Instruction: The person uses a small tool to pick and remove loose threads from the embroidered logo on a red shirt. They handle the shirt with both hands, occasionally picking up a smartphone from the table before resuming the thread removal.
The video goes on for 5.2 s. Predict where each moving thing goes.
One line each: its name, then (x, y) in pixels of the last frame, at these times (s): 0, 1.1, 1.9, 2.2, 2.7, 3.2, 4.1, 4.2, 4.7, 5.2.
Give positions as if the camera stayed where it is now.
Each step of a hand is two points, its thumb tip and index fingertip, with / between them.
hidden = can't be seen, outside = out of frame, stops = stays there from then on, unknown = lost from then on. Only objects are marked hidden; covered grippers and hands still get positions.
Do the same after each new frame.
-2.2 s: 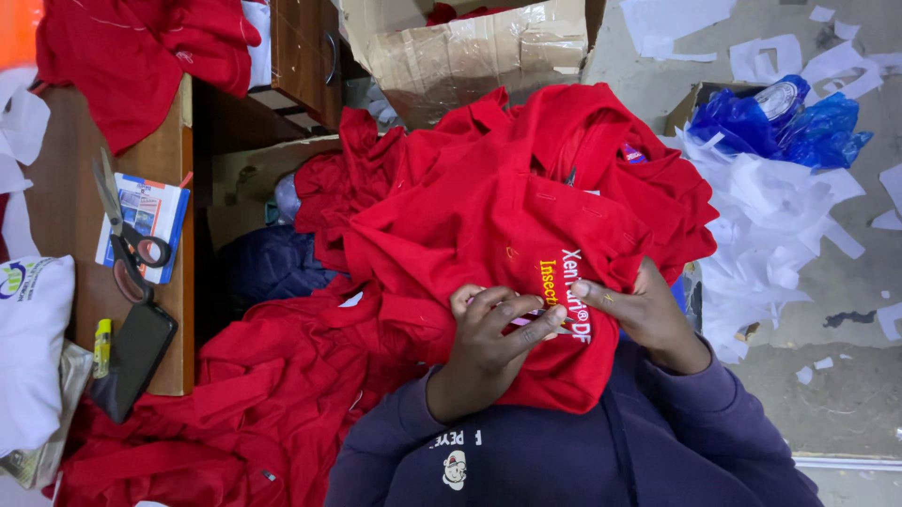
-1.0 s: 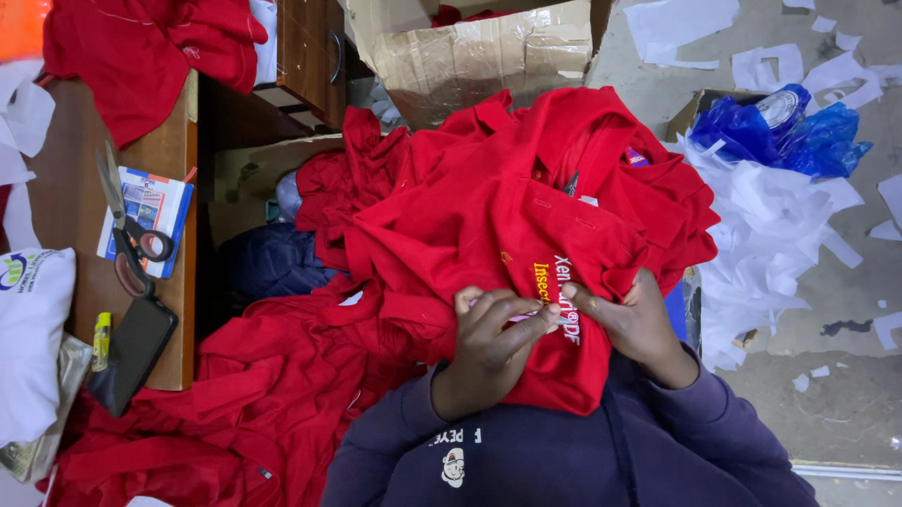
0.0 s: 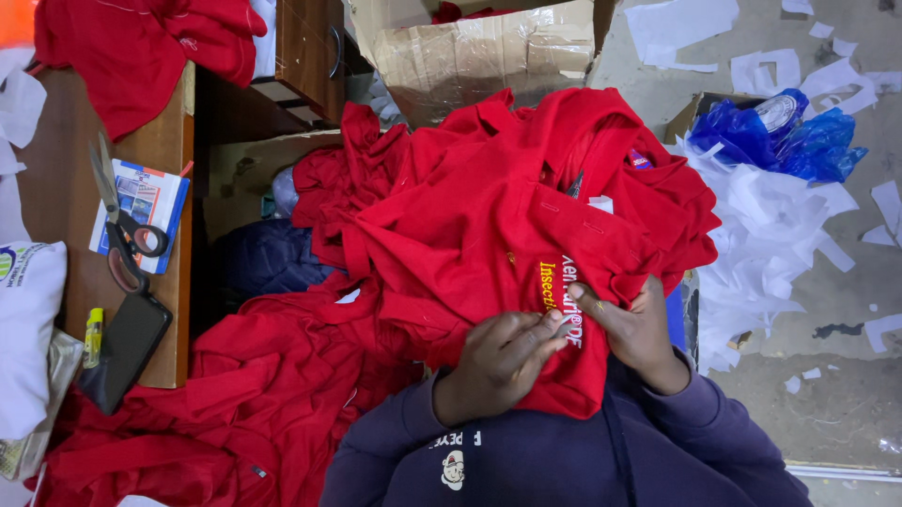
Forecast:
small pink thread snips: (547, 334) (543, 431) (543, 311) (542, 309) (544, 309) (540, 309) (558, 323) (558, 325) (558, 325) (550, 321)
left hand: (561, 342)/(556, 317) (554, 440)/(592, 432) (550, 322)/(544, 278) (550, 320)/(542, 276) (547, 318)/(545, 273) (548, 310)/(553, 276) (560, 335)/(558, 296) (561, 336)/(559, 296) (563, 335)/(561, 295) (567, 326)/(570, 292)
right hand: (571, 288)/(574, 274) (594, 279)/(585, 244) (586, 295)/(594, 248) (586, 297)/(597, 245) (585, 297)/(594, 245) (580, 297)/(585, 250) (588, 291)/(591, 245) (590, 292)/(590, 249) (590, 290)/(590, 249) (585, 287)/(583, 247)

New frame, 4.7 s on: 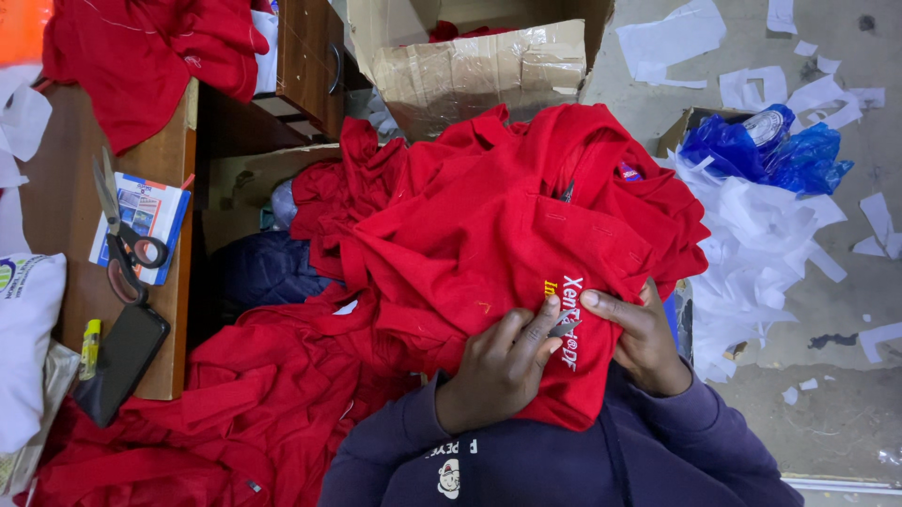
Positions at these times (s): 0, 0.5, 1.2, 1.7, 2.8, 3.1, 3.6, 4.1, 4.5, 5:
small pink thread snips: (552, 331) (545, 327) (546, 325) (538, 328) (540, 326) (520, 346) (561, 385) (520, 336) (532, 340) (532, 336)
left hand: (557, 341)/(555, 301) (561, 332)/(563, 298) (556, 336)/(554, 295) (554, 342)/(558, 308) (555, 329)/(561, 314) (560, 360)/(552, 309) (574, 398)/(608, 391) (544, 337)/(537, 288) (543, 350)/(547, 312) (539, 343)/(538, 309)
right hand: (583, 296)/(583, 257) (578, 294)/(576, 255) (580, 291)/(577, 256) (579, 299)/(579, 263) (578, 300)/(576, 263) (607, 280)/(602, 262) (570, 316)/(565, 256) (591, 278)/(584, 249) (585, 278)/(581, 245) (582, 311)/(586, 272)

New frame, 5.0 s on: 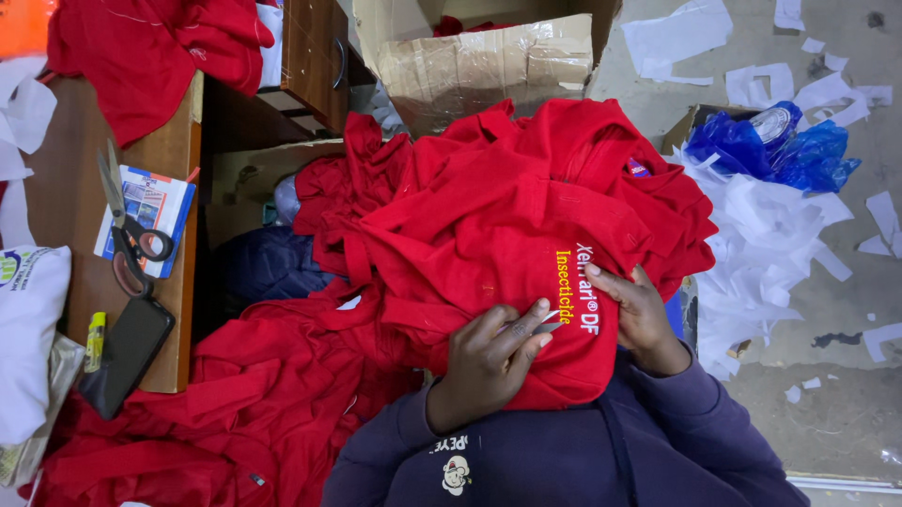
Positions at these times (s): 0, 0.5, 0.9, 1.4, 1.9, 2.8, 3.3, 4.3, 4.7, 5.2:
right hand: (586, 306)/(591, 267) (585, 318)/(589, 271) (584, 315)/(591, 273) (573, 301)/(575, 243) (567, 307)/(575, 245) (562, 309)/(564, 256) (566, 308)/(568, 254) stops

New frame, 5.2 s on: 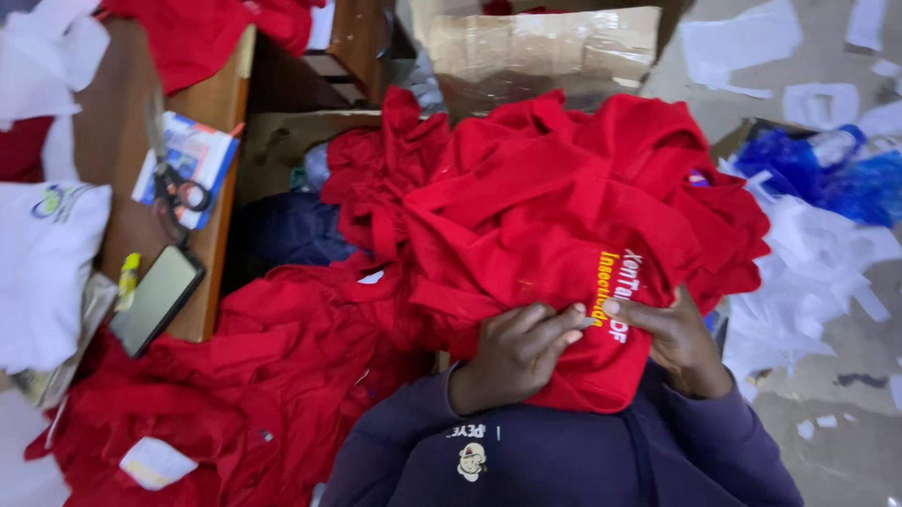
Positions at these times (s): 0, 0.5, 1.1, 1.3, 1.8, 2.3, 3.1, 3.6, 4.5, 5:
red shirt with embroidered logo: (571, 251) (577, 239) (568, 249) (575, 251) (570, 248) (574, 251) (554, 255) stops
small pink thread snips: (575, 325) (553, 413) (590, 348) (548, 283) (590, 361) (554, 305) (579, 422) (571, 379) (561, 318) (504, 273)
left hand: (572, 334)/(586, 316) (579, 443)/(614, 449) (581, 342)/(611, 311) (554, 297)/(573, 262) (591, 356)/(618, 332) (566, 312)/(576, 280) (576, 440)/(629, 445) (505, 267)/(513, 227) (575, 307)/(585, 299) (531, 266)/(535, 276)
right hand: (602, 312)/(610, 259) (668, 264)/(673, 306) (667, 269)/(629, 266) (619, 251)/(596, 236) (666, 273)/(632, 248) (662, 260)/(631, 261) (626, 266)/(612, 245) (609, 297)/(605, 255) (596, 306)/(603, 271) (590, 310)/(597, 273)

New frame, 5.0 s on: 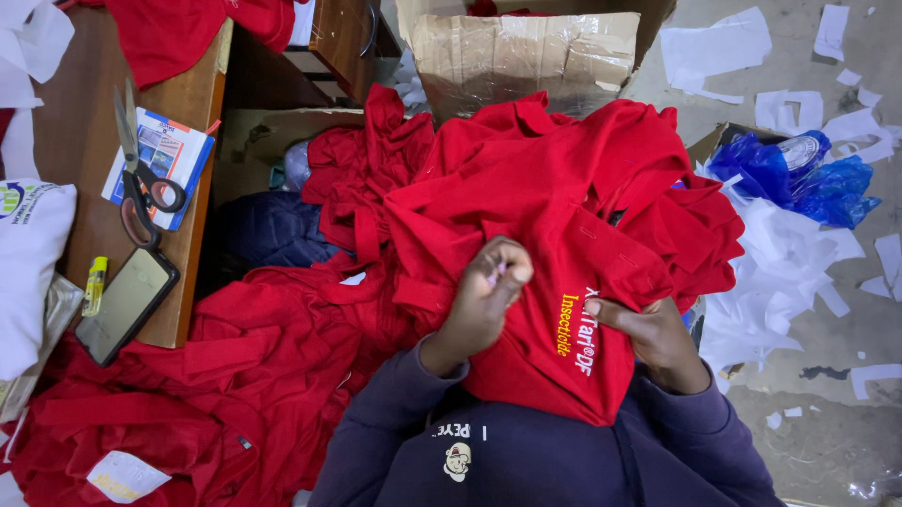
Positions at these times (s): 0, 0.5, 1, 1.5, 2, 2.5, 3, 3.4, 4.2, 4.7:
small pink thread snips: (496, 275) (514, 311) (462, 267) (557, 288) (572, 292) (568, 329) (567, 338) (572, 329) (567, 333) (572, 313)
black smartphone: (127, 306) (127, 306) (127, 306) (127, 306) (121, 301) (309, 264) (536, 278) (541, 272) (539, 282) (518, 293)
left hand: (523, 268)/(526, 277) (519, 312)/(556, 303) (452, 271)/(460, 219) (552, 323)/(547, 270) (207, 273)/(153, 268) (292, 323)/(316, 297) (480, 334)/(498, 334) (495, 390)/(521, 346) (476, 303)/(521, 296) (471, 319)/(513, 308)
right hand: (580, 311)/(587, 274) (603, 303)/(608, 274) (732, 239)/(749, 237) (562, 270)/(532, 246) (579, 261)/(551, 273) (562, 290)/(558, 303) (576, 275)/(548, 289) (582, 280)/(561, 290) (583, 287)/(554, 295) (559, 310)/(539, 301)

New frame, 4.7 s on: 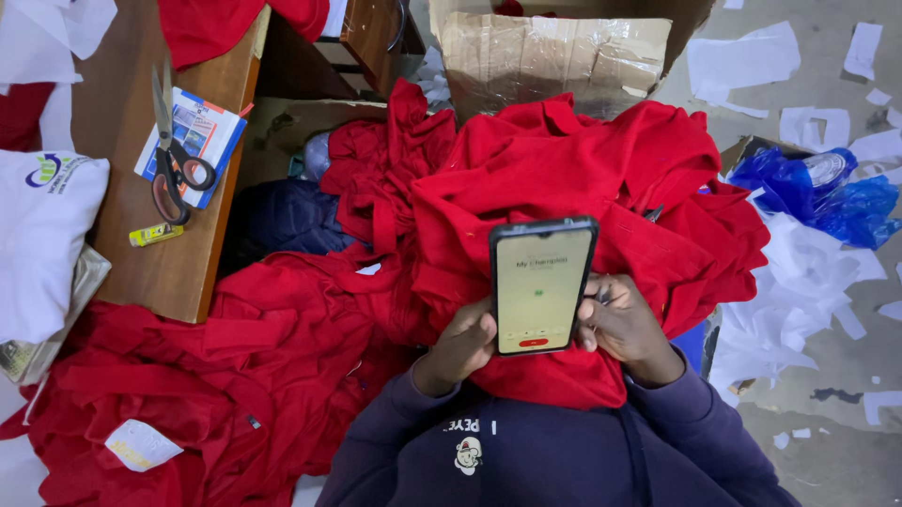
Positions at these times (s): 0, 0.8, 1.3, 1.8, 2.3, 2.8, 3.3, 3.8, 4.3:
red shirt with embroidered logo: (571, 251) (571, 251) (571, 251) (571, 251) (571, 251) (571, 251) (571, 251) (554, 236) (546, 239)
small pink thread snips: (592, 310) (596, 301) hidden hidden hidden (627, 315) (572, 279) (590, 316) (556, 308)
black smartphone: (540, 286) (526, 392) (515, 472) (565, 460) (549, 495) stops
left hand: (492, 309)/(534, 301) (449, 502)/(458, 495) outside (560, 468)/outside (493, 339)/(519, 324) (616, 327)/(624, 297) (566, 294)/(589, 252) (590, 326)/(601, 293) (570, 320)/(569, 288)
right hand: (579, 306)/(558, 296) (565, 305)/(558, 308) (546, 429)/(524, 420) (555, 446)/(580, 457) (568, 406)/(550, 411) (648, 316)/(620, 266) (679, 321)/(671, 340) (690, 294)/(643, 260) (634, 291)/(638, 268)

